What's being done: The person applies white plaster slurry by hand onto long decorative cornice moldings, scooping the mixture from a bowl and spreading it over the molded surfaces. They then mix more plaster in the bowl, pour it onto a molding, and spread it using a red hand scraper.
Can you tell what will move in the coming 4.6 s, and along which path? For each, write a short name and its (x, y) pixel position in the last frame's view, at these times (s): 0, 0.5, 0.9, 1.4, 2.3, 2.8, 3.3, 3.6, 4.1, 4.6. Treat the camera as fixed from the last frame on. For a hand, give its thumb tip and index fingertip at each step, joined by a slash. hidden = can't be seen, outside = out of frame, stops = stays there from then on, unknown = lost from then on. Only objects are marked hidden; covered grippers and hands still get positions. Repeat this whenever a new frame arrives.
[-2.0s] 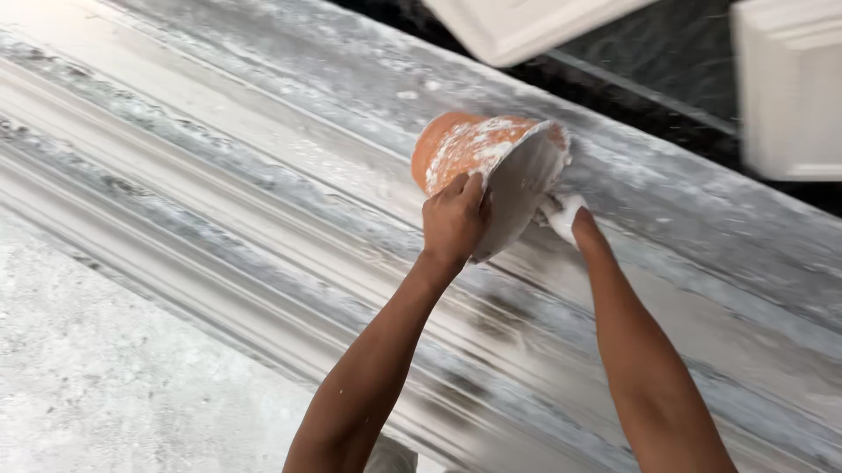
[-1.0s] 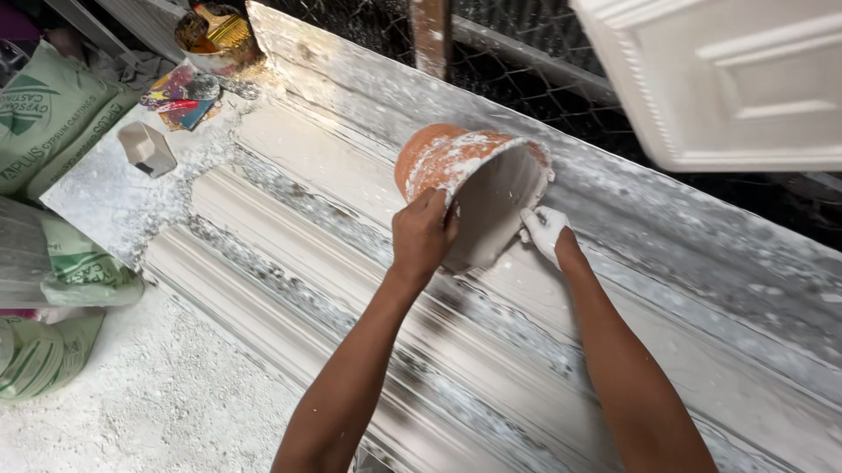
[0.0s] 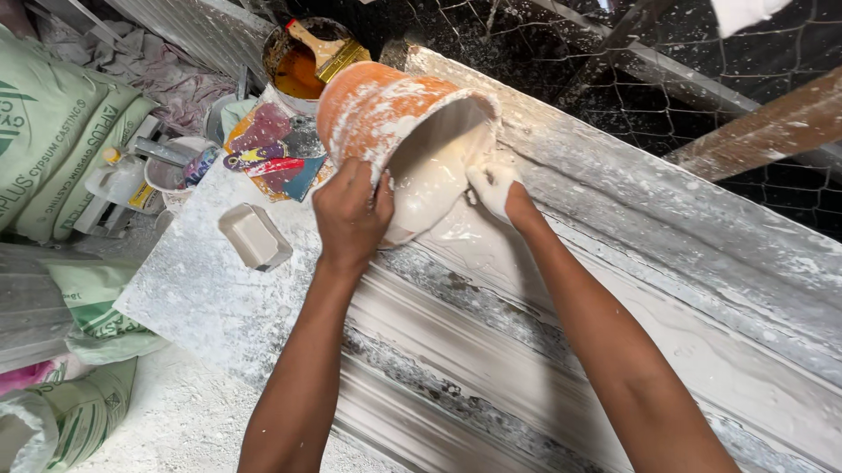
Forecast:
orange plaster bucket: (408, 147) (361, 127) (461, 161) (794, 324) outside outside outside outside outside outside
left hand: (387, 175)/(372, 183) (348, 166)/(333, 175) (449, 233)/(436, 244) (734, 379)/(744, 396) outside outside outside outside outside outside
right hand: (470, 170)/(474, 189) (432, 157)/(436, 177) (508, 191)/(506, 202) (707, 281)/(694, 286) outside outside outside outside outside outside

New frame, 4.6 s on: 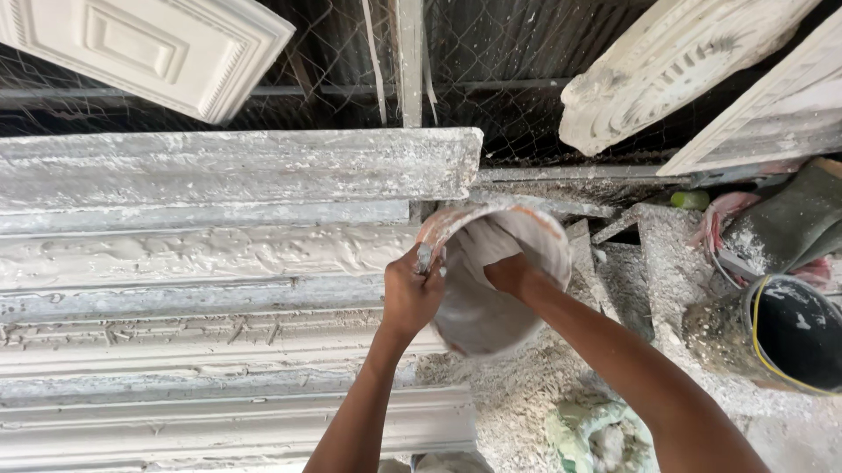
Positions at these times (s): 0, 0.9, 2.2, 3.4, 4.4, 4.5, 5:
orange plaster bucket: (493, 273) (508, 262) (387, 222) outside outside outside outside
left hand: (435, 265)/(437, 250) (458, 264)/(453, 246) (357, 264)/(357, 263) outside outside outside outside
right hand: (483, 264)/(460, 239) (447, 273)/(432, 246) (508, 231)/(474, 219) (288, 228)/(290, 231) outside outside outside

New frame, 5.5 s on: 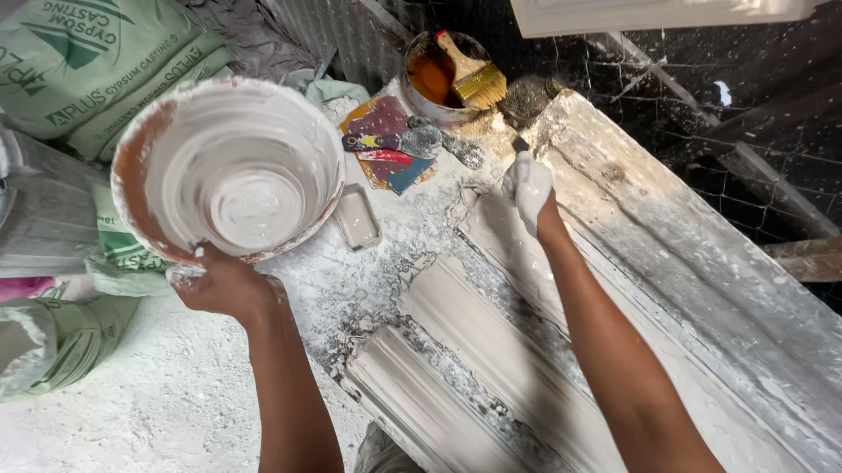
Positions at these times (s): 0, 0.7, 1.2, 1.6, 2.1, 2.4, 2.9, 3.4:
orange plaster bucket: (230, 173) (240, 217) stops
red hand scraper: (384, 156) (384, 156) (384, 156) (399, 152) (443, 148) (512, 216) (508, 221) (488, 244)
left hand: (205, 235)/(180, 238) (409, 267)/(395, 255) (374, 152)/(349, 162) (361, 142)/(338, 159) (419, 179)/(399, 159) (467, 216)/(461, 192) (480, 228)/(481, 219) (439, 239)/(442, 211)
right hand: (506, 167)/(498, 175) (519, 193)/(512, 210) (578, 248)/(563, 253) (558, 252)/(544, 257) (535, 245)/(526, 245) (546, 239)/(540, 238) (533, 249)/(530, 254) (519, 262)/(515, 263)

